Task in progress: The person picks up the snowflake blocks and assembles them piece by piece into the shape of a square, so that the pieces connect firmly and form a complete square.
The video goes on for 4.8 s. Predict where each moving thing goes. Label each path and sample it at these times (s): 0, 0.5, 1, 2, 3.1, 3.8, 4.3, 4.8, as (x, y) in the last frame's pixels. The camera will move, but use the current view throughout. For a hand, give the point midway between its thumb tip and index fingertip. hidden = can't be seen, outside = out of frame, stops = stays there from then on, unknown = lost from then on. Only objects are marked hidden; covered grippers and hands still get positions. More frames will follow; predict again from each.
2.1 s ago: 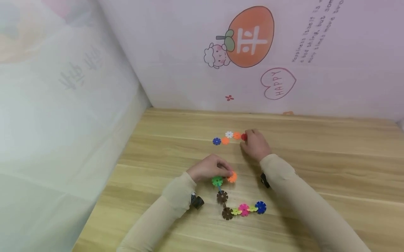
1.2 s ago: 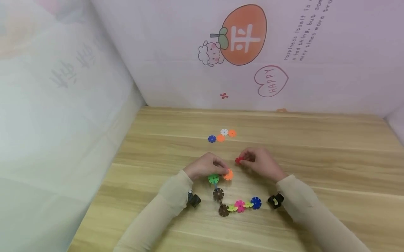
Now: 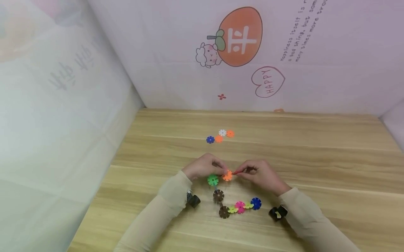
multicolored snowflake block assembly: (218, 196) (218, 197) (217, 198) (217, 199) (217, 200) (218, 200) (218, 203) (220, 208)
red snowflake block: (237, 173) (236, 175) (234, 174) (231, 173) (233, 174) (232, 174) (229, 175) (219, 177)
orange snowflake block: (230, 134) (230, 134) (230, 134) (230, 135) (242, 171) (239, 171) (235, 170) (222, 170)
left hand: (232, 173) (232, 175) (230, 174) (228, 174) (230, 176) (231, 177) (230, 177) (225, 169)
right hand: (241, 175) (239, 177) (248, 161) (232, 136) (246, 168) (243, 170) (239, 168) (227, 167)

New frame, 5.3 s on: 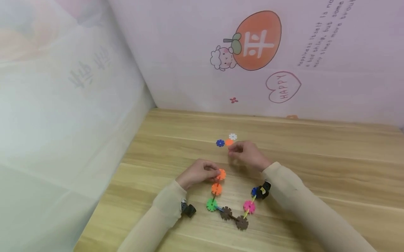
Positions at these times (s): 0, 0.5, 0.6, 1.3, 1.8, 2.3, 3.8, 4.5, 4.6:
multicolored snowflake block assembly: (226, 213) (225, 211) (226, 211) (232, 210) (239, 206) (240, 207) (238, 206) (237, 199) (237, 200)
red snowflake block: (218, 182) (214, 181) (214, 181) (221, 179) (225, 178) (226, 178) (222, 180) stops
orange snowflake block: (229, 143) (229, 142) (229, 142) (245, 154) (241, 165) (235, 172) (228, 172) (225, 170) (225, 170)
right hand: (233, 153) (234, 142) (234, 141) (247, 155) (244, 168) (241, 175) (236, 152) (222, 143) (222, 144)

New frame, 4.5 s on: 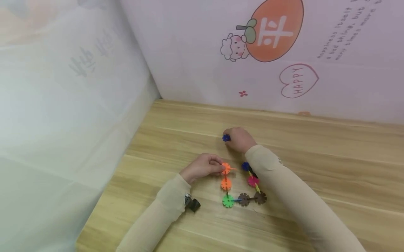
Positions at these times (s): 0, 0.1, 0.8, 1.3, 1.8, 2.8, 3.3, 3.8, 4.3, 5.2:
multicolored snowflake block assembly: (244, 200) (243, 200) (251, 200) (252, 201) (254, 201) (253, 200) stops
red snowflake block: (226, 176) (226, 177) (232, 176) (233, 177) (234, 177) (230, 177) (226, 177) (227, 178) stops
orange snowflake block: (232, 169) (232, 169) (240, 168) (240, 168) (241, 169) (236, 168) (232, 168) (234, 169) stops
blue snowflake block: (226, 138) (226, 139) (253, 157) (253, 167) (251, 168) (244, 167) (239, 166) (241, 168) stops
white snowflake block: (241, 131) (241, 131) (241, 131) (241, 131) (241, 131) (241, 131) (240, 132) (247, 142) (258, 154) (254, 167)
right hand: (229, 139) (229, 140) (256, 156) (257, 164) (255, 166) (254, 143) (246, 131) (250, 143) (261, 154) (259, 170)

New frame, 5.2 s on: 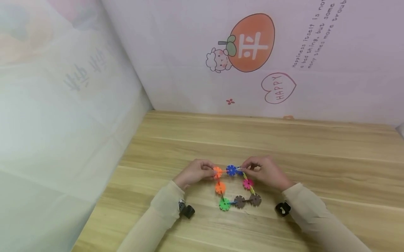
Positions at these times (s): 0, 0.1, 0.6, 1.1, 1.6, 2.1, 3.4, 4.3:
red snowflake block: (219, 181) (219, 180) (220, 181) (218, 181) (220, 182) (218, 180) (219, 180) (229, 175)
orange snowflake block: (217, 172) (218, 173) (218, 173) (216, 173) (219, 173) (217, 173) (218, 171) (229, 167)
orange snowflake block: (225, 172) (225, 171) (226, 172) (224, 172) (226, 173) (224, 171) (226, 172) (236, 168)
blue snowflake block: (232, 170) (232, 171) (233, 171) (231, 171) (233, 171) (231, 171) (233, 172) (243, 169)
white snowflake block: (241, 169) (240, 169) (240, 169) (238, 170) (241, 170) (239, 170) (241, 173) (251, 169)
left hand: (221, 173) (221, 173) (221, 174) (219, 173) (222, 174) (220, 173) (222, 172) (233, 167)
right hand: (246, 172) (246, 172) (246, 172) (244, 172) (246, 172) (246, 170) (253, 172) (263, 170)

